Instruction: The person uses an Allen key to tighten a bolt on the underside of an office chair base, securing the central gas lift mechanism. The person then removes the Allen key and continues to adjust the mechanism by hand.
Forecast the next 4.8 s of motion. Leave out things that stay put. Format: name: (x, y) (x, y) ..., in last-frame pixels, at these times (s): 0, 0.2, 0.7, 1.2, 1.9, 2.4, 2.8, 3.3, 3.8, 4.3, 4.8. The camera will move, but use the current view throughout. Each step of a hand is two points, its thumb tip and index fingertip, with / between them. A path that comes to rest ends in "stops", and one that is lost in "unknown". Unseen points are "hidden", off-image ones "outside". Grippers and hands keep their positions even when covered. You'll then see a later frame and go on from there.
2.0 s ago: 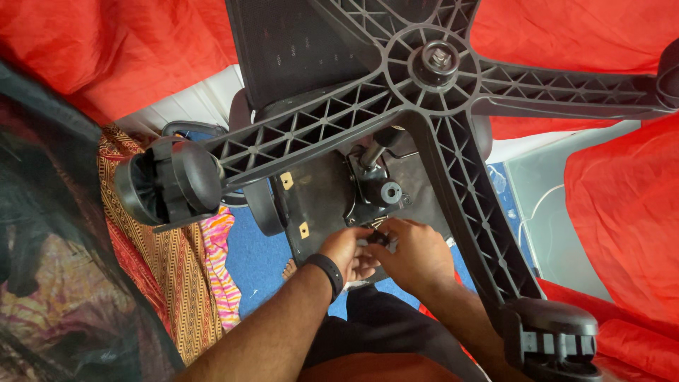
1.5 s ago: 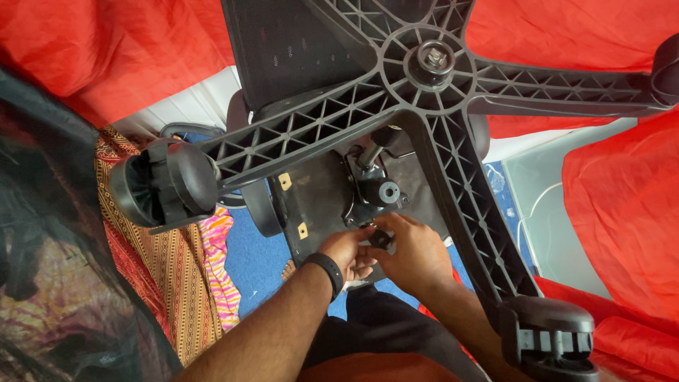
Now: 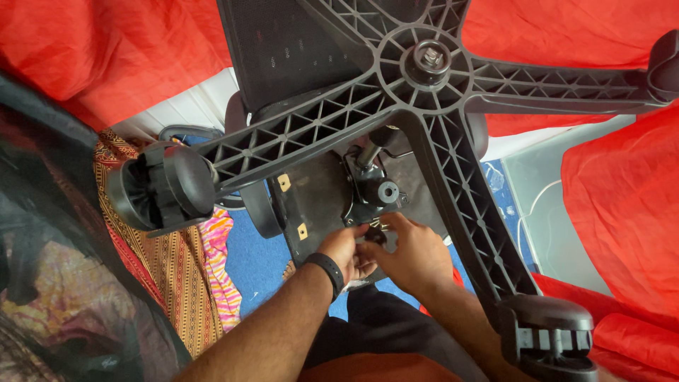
right hand: (367, 249)/(381, 222) (371, 243)/(382, 228) (366, 249)/(385, 224) (381, 249)/(374, 231) (370, 251)/(382, 232) (373, 246)/(390, 230) (375, 250)/(378, 229) (372, 248)/(384, 230) (367, 252)/(383, 227) (376, 251)/(370, 224) (376, 248)/(379, 229)

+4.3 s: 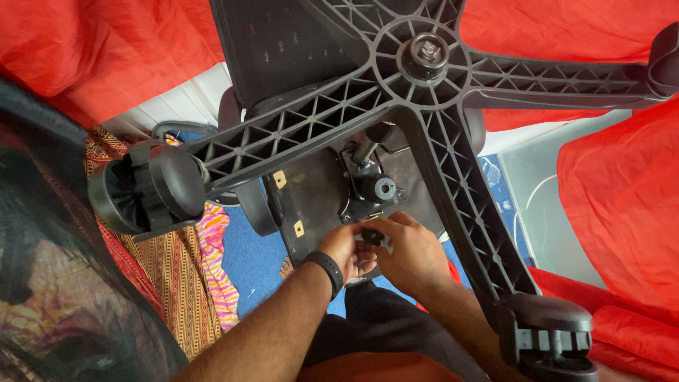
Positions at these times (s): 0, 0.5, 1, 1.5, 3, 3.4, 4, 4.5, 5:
right hand: (372, 250)/(367, 222) (372, 247)/(375, 227) (369, 245)/(385, 229) (364, 249)/(373, 223) (365, 249)/(372, 221) (376, 241)/(379, 226) (368, 243)/(380, 229) (370, 245)/(376, 214) (376, 242)/(374, 227)

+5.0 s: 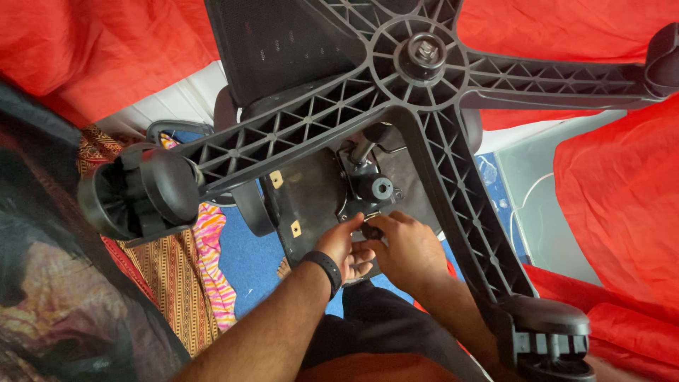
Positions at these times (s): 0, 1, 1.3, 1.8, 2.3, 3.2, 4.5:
right hand: (373, 241)/(372, 226) (373, 251)/(359, 233) (367, 246)/(370, 227) (375, 252)/(364, 234) (376, 245)/(370, 234) (375, 257)/(363, 243) (374, 246)/(371, 229)

